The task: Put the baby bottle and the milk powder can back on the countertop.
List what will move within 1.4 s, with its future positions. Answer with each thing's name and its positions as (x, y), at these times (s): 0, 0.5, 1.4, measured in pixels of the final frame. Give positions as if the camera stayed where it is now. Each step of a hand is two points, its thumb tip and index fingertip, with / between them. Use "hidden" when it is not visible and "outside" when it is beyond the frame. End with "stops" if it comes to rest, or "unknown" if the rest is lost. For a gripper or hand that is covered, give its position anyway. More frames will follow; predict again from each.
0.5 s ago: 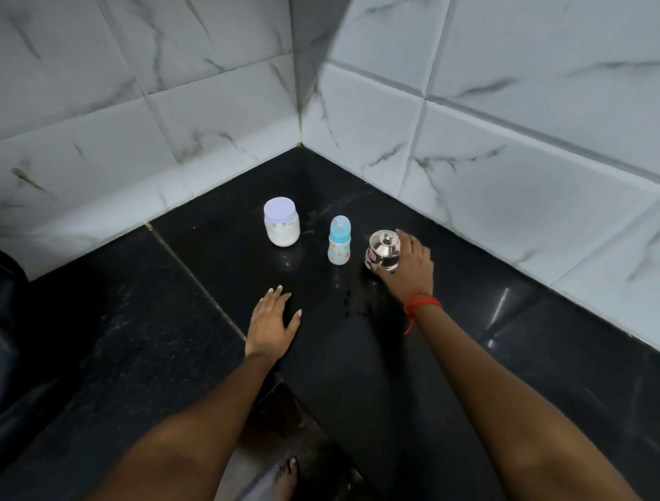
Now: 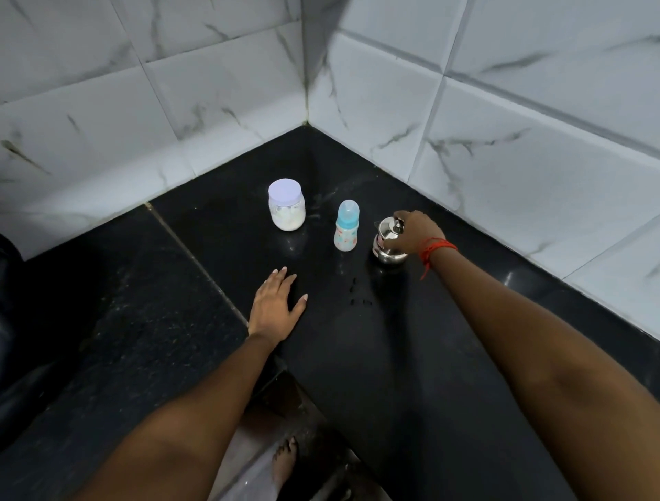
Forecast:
small steel pot with lid: (390, 242) (365, 162) (321, 207)
left hand: (304, 294)/(291, 275) (298, 269)/(282, 251) (296, 268)/(281, 252)
right hand: (381, 241)/(396, 216) (360, 173)/(361, 142) (328, 212)/(311, 191)

